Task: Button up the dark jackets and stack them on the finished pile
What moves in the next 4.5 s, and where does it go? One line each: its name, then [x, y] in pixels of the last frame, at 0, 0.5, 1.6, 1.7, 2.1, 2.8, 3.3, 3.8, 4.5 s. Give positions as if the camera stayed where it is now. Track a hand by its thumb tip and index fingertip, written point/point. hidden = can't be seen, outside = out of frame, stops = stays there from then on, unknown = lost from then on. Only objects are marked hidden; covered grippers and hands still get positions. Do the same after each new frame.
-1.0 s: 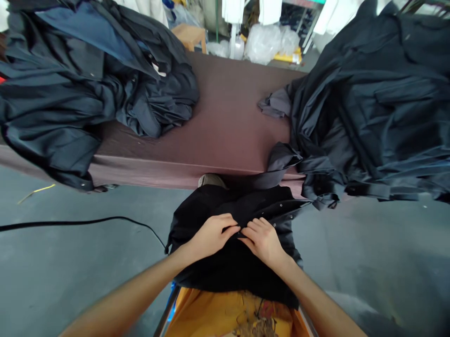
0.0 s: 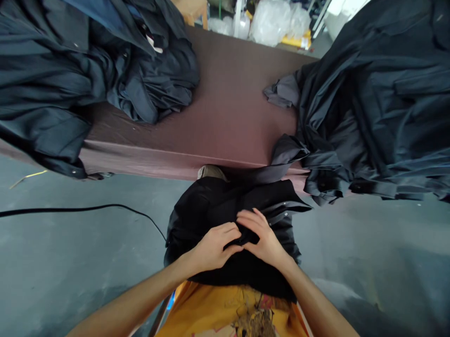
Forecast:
dark snap-button jacket: [231, 236] [233, 234] [241, 238] [243, 239] [244, 241] [246, 236] [246, 232] [243, 230] [241, 232]
left hand: [242, 246]/[240, 243] [239, 241]/[235, 245] [255, 214]/[252, 214] [255, 214]/[251, 213] [253, 222]/[250, 221] [278, 215]/[276, 221] [283, 228]/[286, 233] [285, 242]/[277, 238] [281, 239]/[277, 242]
right hand: [244, 240]/[240, 225] [239, 240]/[245, 248] [266, 222]/[266, 221] [274, 228]/[272, 228] [277, 239]/[275, 239] [290, 235]/[285, 234] [284, 232]/[285, 236] [279, 234]/[286, 239] [281, 246]/[285, 241]

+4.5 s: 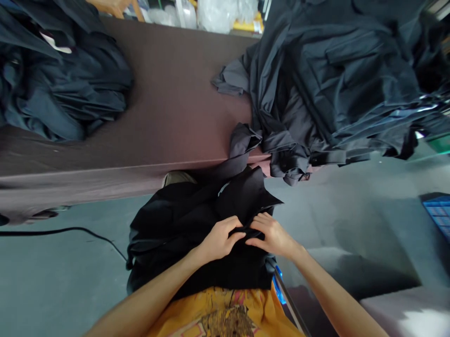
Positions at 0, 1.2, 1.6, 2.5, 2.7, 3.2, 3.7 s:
dark snap-button jacket: [204, 236] [209, 244] [206, 238] [203, 238] [202, 238] [201, 239] [198, 239]
left hand: [244, 231]/[242, 235] [265, 219]/[268, 221] [265, 234]/[268, 239] [268, 243]/[262, 244] [264, 239]/[260, 241] [260, 234]/[257, 238] [262, 240]/[259, 243]
right hand: [247, 238]/[253, 231] [267, 237]/[270, 240] [266, 240]/[274, 246] [261, 238]/[275, 252] [260, 235]/[273, 251] [257, 230]/[269, 247] [258, 236]/[263, 249]

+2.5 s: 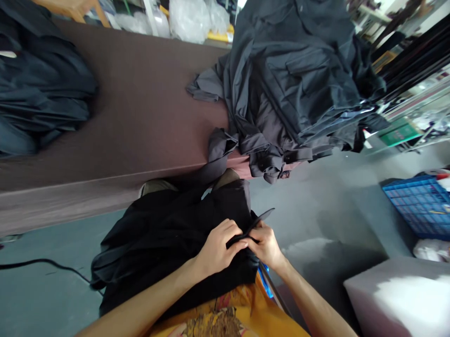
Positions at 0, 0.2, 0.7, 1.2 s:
left hand: [247, 240]/[242, 242] [244, 237]/[241, 239] [240, 232]/[237, 237] [243, 238]/[240, 242]
right hand: [242, 237]/[256, 248] [241, 233]/[255, 247] [237, 230]/[251, 244] [239, 235]/[246, 247]

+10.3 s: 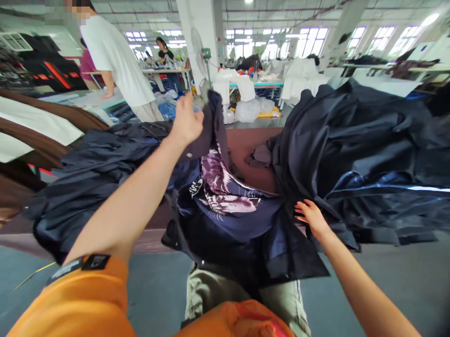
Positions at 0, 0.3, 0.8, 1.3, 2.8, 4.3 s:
dark jacket with leopard-face lining: [236, 220] [227, 206] [225, 207] hidden [235, 209] [231, 223]
left hand: [205, 111]/[197, 97] [226, 274]/[233, 259] [216, 241]/[205, 253] unknown
right hand: [301, 203]/[301, 201] [285, 281]/[275, 277] [269, 262]/[263, 258] unknown

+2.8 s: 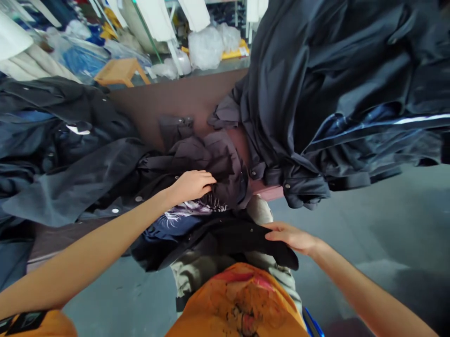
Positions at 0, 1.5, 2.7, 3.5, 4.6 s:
dark jacket with leopard-face lining: [197, 192] [188, 217] [182, 217] [179, 234] [201, 234]
left hand: [211, 184]/[213, 185] [245, 277]/[236, 278] [240, 265]/[233, 270] [213, 290]/[223, 286] [213, 329]/[221, 319]
right hand: [267, 239]/[258, 241] [247, 274]/[250, 286] [242, 263]/[242, 269] [262, 279]/[261, 280] [249, 297]/[244, 283]

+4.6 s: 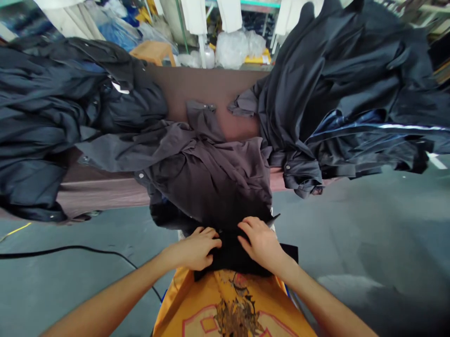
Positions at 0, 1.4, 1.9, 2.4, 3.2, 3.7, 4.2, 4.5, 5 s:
dark jacket with leopard-face lining: [211, 187] [206, 189] [204, 186] [205, 187] [206, 188] [205, 189] [216, 202] [216, 202] [211, 215]
left hand: [210, 257]/[217, 253] [208, 244]/[209, 247] [211, 237]/[211, 238] [212, 236]/[206, 236] [217, 247]/[210, 247] [203, 225]/[208, 219] [218, 257]/[224, 253] [194, 258]/[202, 253] [144, 234]/[153, 233]
right hand: [243, 237]/[240, 230] [228, 235]/[224, 233] [220, 226]/[225, 236] [214, 241]/[214, 244] [212, 251]/[213, 249] [255, 228]/[266, 238] [256, 238]/[252, 237] [237, 243]/[237, 238] [252, 231]/[257, 242]

